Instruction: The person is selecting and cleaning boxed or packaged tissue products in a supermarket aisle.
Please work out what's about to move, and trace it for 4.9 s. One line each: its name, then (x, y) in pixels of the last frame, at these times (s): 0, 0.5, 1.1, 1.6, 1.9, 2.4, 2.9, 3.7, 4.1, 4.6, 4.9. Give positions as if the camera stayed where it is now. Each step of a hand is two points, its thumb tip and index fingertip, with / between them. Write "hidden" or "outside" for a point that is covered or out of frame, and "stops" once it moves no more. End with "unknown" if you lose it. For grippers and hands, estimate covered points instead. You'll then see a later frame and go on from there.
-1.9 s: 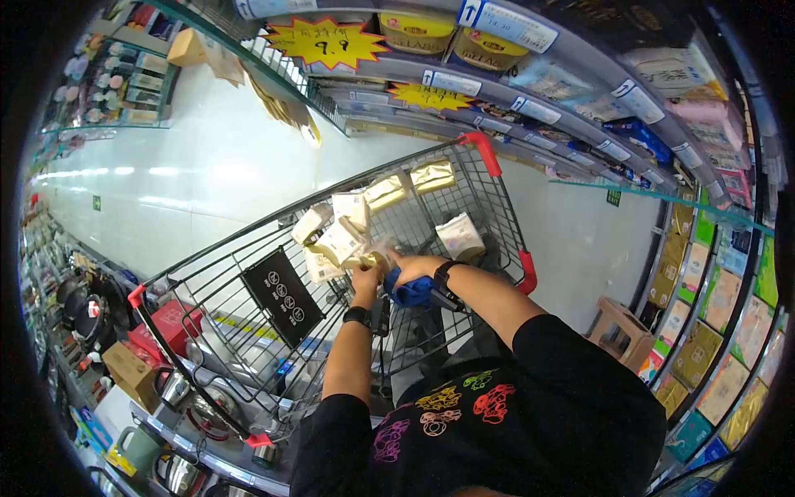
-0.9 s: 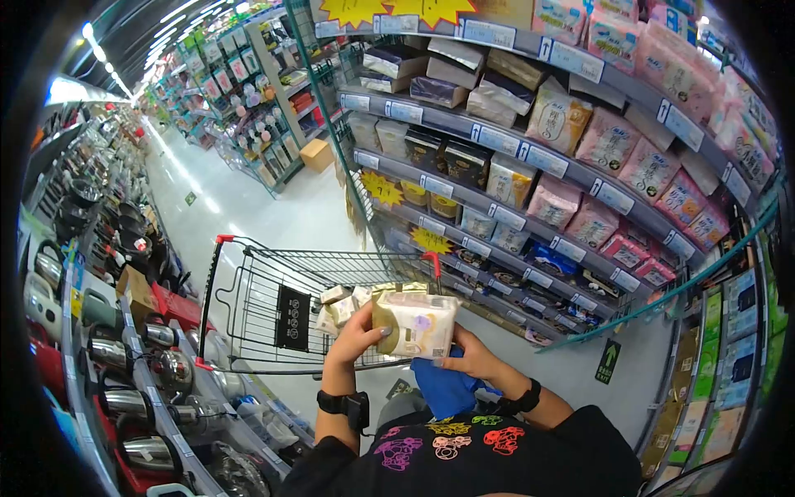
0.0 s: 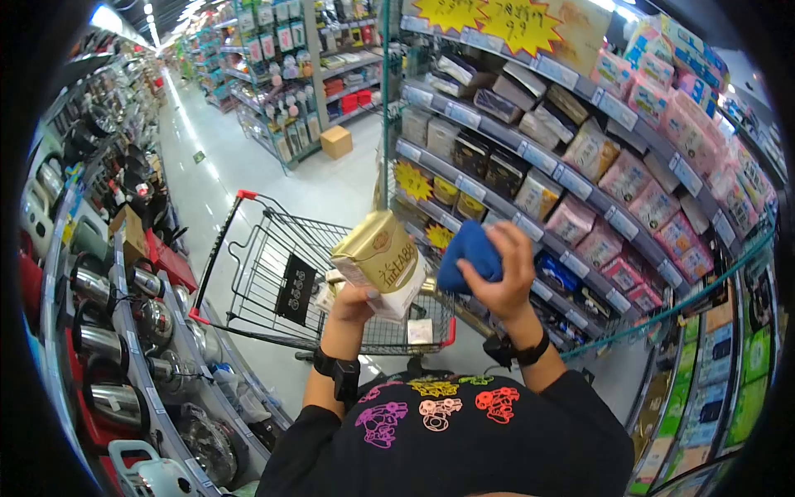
blue cleaning cloth: (470, 257) (459, 267) (465, 281) (445, 295) (453, 280) (409, 282) (346, 280) (377, 317) (420, 351) (447, 369) (499, 376)
gold and white tissue pack: (381, 265) (411, 283) (419, 293) (398, 281) (401, 305) (372, 319) (369, 306) (421, 323) (463, 340) (463, 346) (533, 334)
left hand: (375, 294)/(390, 229) (413, 326)/(415, 240) (423, 336)/(424, 244) (394, 326)/(414, 255) (384, 336)/(416, 260) (349, 325)/(382, 270) (348, 324)/(370, 282) (351, 320)/(388, 290) (390, 356)/(421, 314) (444, 361)/(457, 330) (512, 365)/(520, 338)
right hand: (468, 260)/(487, 231) (466, 277)/(461, 251) (467, 286)/(462, 261) (446, 289)/(449, 264) (454, 271)/(459, 247) (412, 304)/(403, 274) (352, 342)/(378, 277) (416, 326)/(447, 285) (462, 344)/(481, 320) (467, 352)/(512, 333) (541, 342)/(580, 328)

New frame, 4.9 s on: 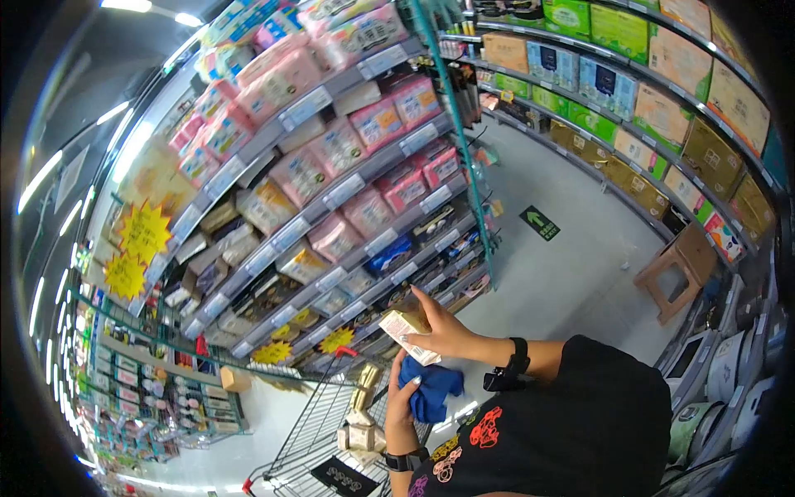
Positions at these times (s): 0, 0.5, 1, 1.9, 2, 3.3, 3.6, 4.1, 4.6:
blue cleaning cloth: (430, 388) (467, 273) (456, 174) (454, 157) (453, 159) (470, 307) (438, 367) (388, 431) (405, 406)
gold and white tissue pack: (410, 333) (456, 206) (442, 123) (407, 89) (406, 90) (395, 79) stops
left hand: (417, 380)/(407, 349) (446, 228)/(456, 228) (438, 141)/(426, 128) (439, 123)/(398, 103) (438, 124)/(396, 107) (474, 282)/(454, 264) (432, 341)/(412, 326) (351, 431)/(353, 420) (374, 428)/(370, 433)
right hand: (410, 340)/(418, 287) (468, 206)/(468, 167) (463, 125)/(457, 87) (416, 102)/(419, 71) (415, 101)/(418, 73) (511, 225)/(478, 183) (426, 396)/(344, 341) (349, 458)/(313, 456) (399, 406)/(386, 408)

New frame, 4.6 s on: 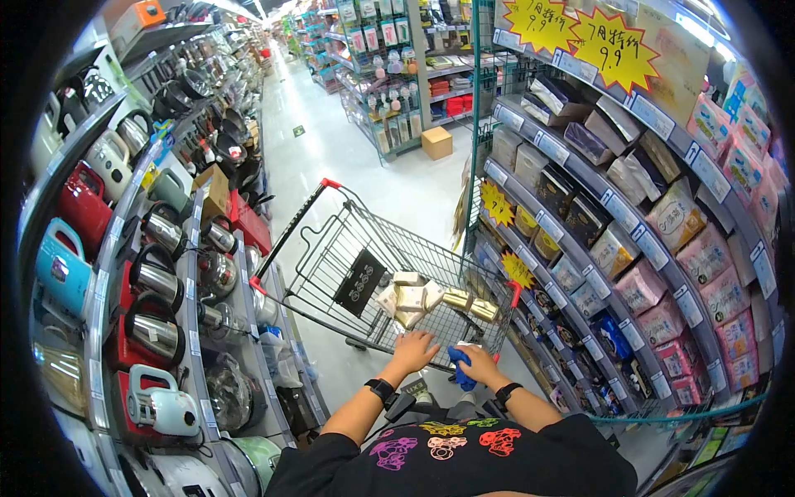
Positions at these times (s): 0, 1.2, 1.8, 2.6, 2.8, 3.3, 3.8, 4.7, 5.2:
blue cleaning cloth: (461, 368) (473, 373) (463, 333) (464, 335) (476, 346) (542, 417) (546, 479) outside outside
gold and white tissue pack: (457, 298) (457, 298) (466, 298) (452, 305) (458, 313) (540, 385) (505, 466) (505, 488) outside
left hand: (439, 345)/(431, 335) (442, 353)/(431, 347) (462, 314)/(457, 313) (438, 327)/(438, 327) (444, 331)/(446, 325) (508, 401)/(531, 377) (483, 467)/(493, 423) (481, 479)/(500, 459) (497, 496)/(523, 477)
right hand: (461, 362)/(458, 347) (466, 359)/(483, 340) (465, 315)/(479, 319) (464, 318)/(464, 318) (477, 328)/(468, 329) (549, 399)/(537, 393) (549, 474)/(538, 456) outside outside/(568, 490)

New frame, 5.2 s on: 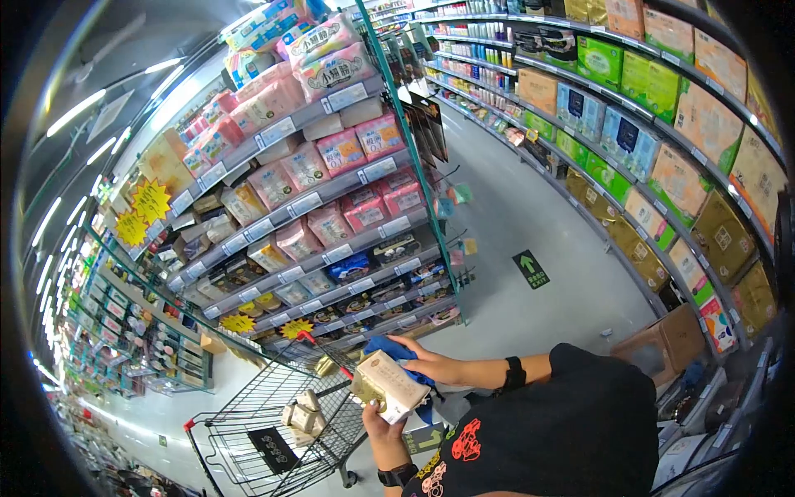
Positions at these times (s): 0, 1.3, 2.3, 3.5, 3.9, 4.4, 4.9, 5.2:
blue cleaning cloth: (400, 357) (351, 421) (368, 448) outside outside (357, 492) (391, 445) (399, 419)
gold and white tissue pack: (389, 386) (384, 411) (375, 415) (380, 435) (369, 433) (349, 431) (356, 416) (366, 392)
left hand: (372, 404)/(379, 378) (379, 418)/(362, 419) (377, 438)/(361, 440) outside/(374, 487) outside/(384, 487) (339, 492)/(328, 467) (360, 437)/(344, 414) (369, 414)/(351, 391)
right hand: (399, 363)/(387, 338) (408, 418)/(391, 396) (392, 416)/(373, 389) (385, 438)/(368, 421) (371, 435)/(355, 418) (360, 440)/(337, 410) (390, 420)/(359, 405) (399, 399)/(370, 381)

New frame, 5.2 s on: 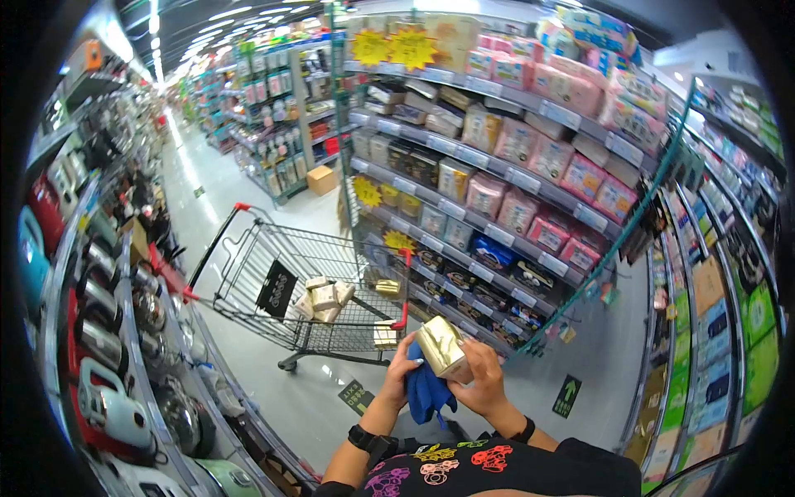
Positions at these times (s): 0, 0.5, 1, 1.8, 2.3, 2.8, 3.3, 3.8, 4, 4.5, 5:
blue cleaning cloth: (426, 388) (478, 313) (511, 263) (445, 213) (524, 190) (537, 188) (550, 195) (521, 205) (530, 184) (525, 176) (525, 179)
gold and white tissue pack: (443, 348) (510, 298) (539, 234) (469, 177) (563, 165) (567, 165) (585, 182) (567, 163) (567, 154) (568, 149) (556, 142)
left hand: (416, 362)/(420, 333) (477, 284)/(472, 278) (525, 247)/(518, 233) (453, 189)/(445, 175) (535, 189)/(539, 156) (543, 180)/(538, 143) (572, 178)/(576, 163) (547, 191)/(555, 182) (551, 166)/(558, 155) (541, 162)/(543, 126) (542, 180)/(536, 138)
right hand: (452, 376)/(460, 345) (515, 318)/(536, 284) (555, 239)/(559, 214) (474, 191)/(490, 162) (566, 178)/(581, 170) (592, 179)/(578, 167) (608, 197)/(599, 184) (586, 175)/(578, 167) (586, 165)/(579, 159) (577, 156)/(588, 147) (548, 151)/(579, 145)

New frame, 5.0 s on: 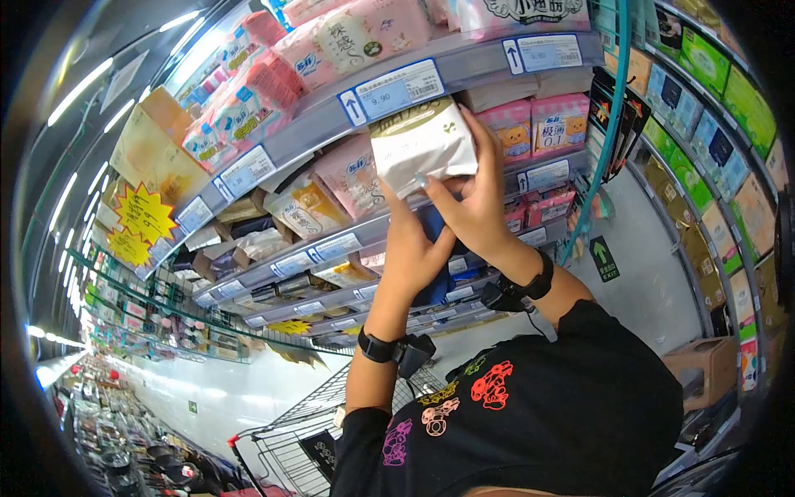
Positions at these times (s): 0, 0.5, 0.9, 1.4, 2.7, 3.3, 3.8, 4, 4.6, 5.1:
blue cleaning cloth: (434, 255) (426, 237) (431, 242) (424, 254) (426, 233) (431, 220) (432, 234) (443, 249) (440, 261) (438, 266)
gold and white tissue pack: (422, 144) (424, 126) (420, 122) (421, 126) (421, 124) (417, 110) (419, 115) (418, 116) (417, 116) (431, 146)
left hand: (455, 222)/(386, 168) (429, 201)/(389, 136) (438, 210)/(399, 154) (432, 219)/(405, 162) (422, 189)/(381, 132) (435, 171)/(391, 115) (432, 191)/(386, 148) (442, 207)/(419, 170) (446, 212)/(422, 179) (446, 213)/(425, 177)
right hand: (428, 179)/(466, 115) (431, 146)/(469, 109) (431, 138)/(463, 113) (447, 160)/(446, 135) (452, 145)/(450, 105) (442, 141)/(435, 108) (448, 157)/(447, 118) (444, 144)/(454, 100) (387, 129)/(451, 84) (418, 175)/(483, 117)

